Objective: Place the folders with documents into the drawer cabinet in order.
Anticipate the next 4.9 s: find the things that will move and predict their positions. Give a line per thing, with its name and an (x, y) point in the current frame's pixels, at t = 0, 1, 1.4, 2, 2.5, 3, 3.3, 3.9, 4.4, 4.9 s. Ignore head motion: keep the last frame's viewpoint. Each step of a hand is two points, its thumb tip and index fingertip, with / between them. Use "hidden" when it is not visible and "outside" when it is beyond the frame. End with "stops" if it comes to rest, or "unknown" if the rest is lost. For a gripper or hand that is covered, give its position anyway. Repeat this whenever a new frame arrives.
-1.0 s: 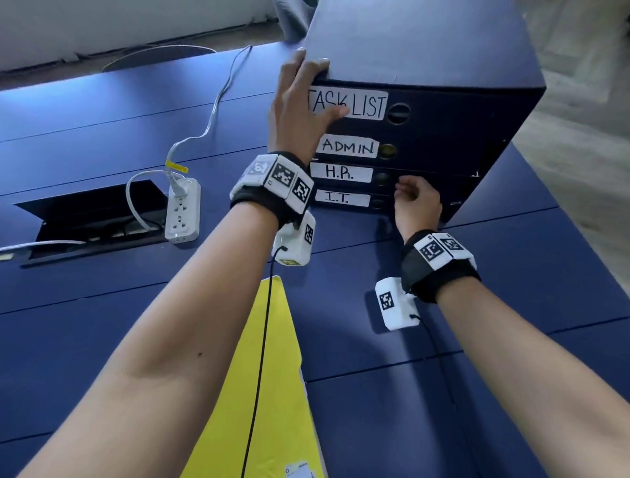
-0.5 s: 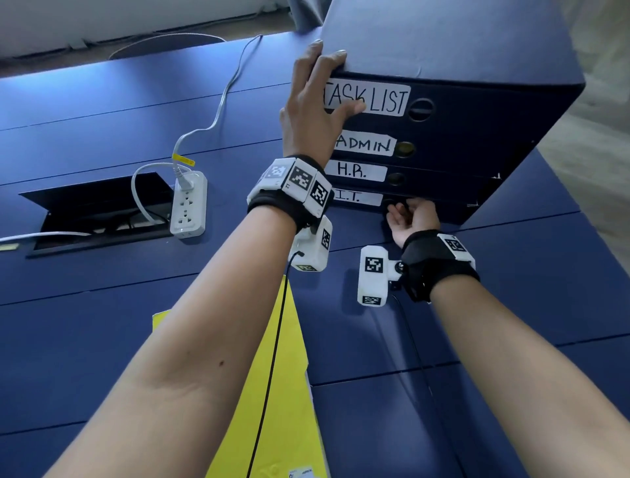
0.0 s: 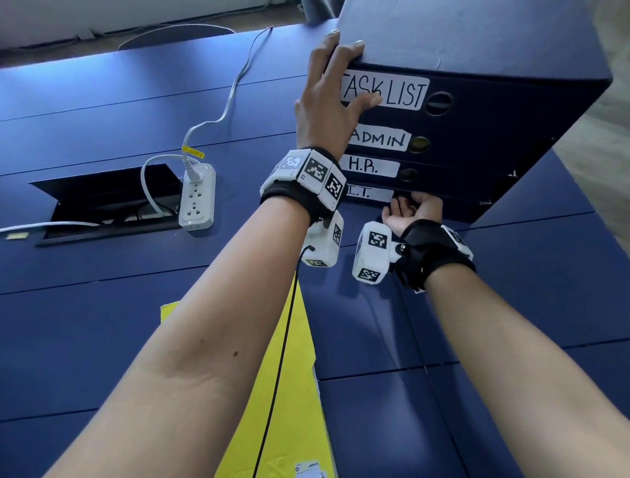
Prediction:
yellow folder labeled I.T: (276, 389) (276, 389) (276, 389) (206, 416) (178, 327) (370, 312) (398, 287) (399, 268) (397, 264) (393, 264)
dark blue drawer labeled I.T.: (402, 199) (396, 339) (393, 361) stops
left hand: (376, 95)/(356, 49) (321, 298)/(315, 314) (283, 336)/(272, 312) (142, 437)/(141, 412) (104, 356)/(104, 342) (289, 333)/(289, 318) (323, 308)/(319, 301) (352, 334)/(327, 284) (329, 310)/(320, 310) (351, 343)/(331, 308)
right hand: (407, 194)/(403, 190) (394, 325)/(394, 333) (359, 369)/(362, 378) (280, 407)/(279, 417) (270, 375)/(265, 367) (449, 351)/(463, 387) (478, 326)/(469, 330) (466, 297)/(468, 293) (438, 319)/(447, 297) (408, 330)/(430, 297)

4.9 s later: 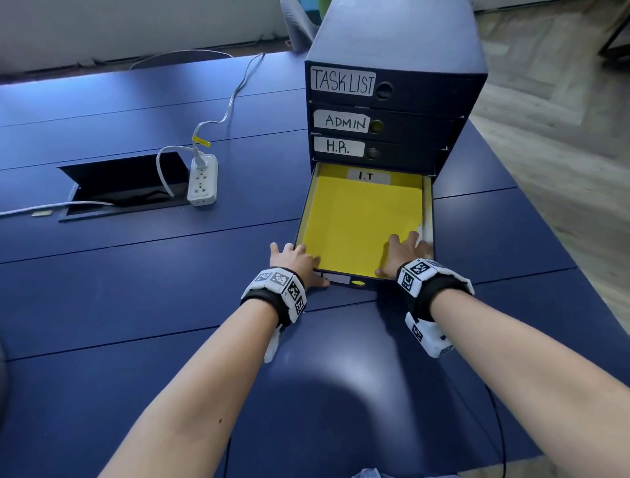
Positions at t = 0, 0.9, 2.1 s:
yellow folder labeled I.T: (362, 221) (365, 194) hidden
dark blue drawer labeled I.T.: (360, 283) (361, 230) (367, 168)
left hand: (330, 280)/(315, 260) (331, 211)/(315, 188) (304, 140)/(306, 125)
right hand: (376, 271)/(392, 247) (365, 234)/(373, 229) (370, 169)/(373, 165)

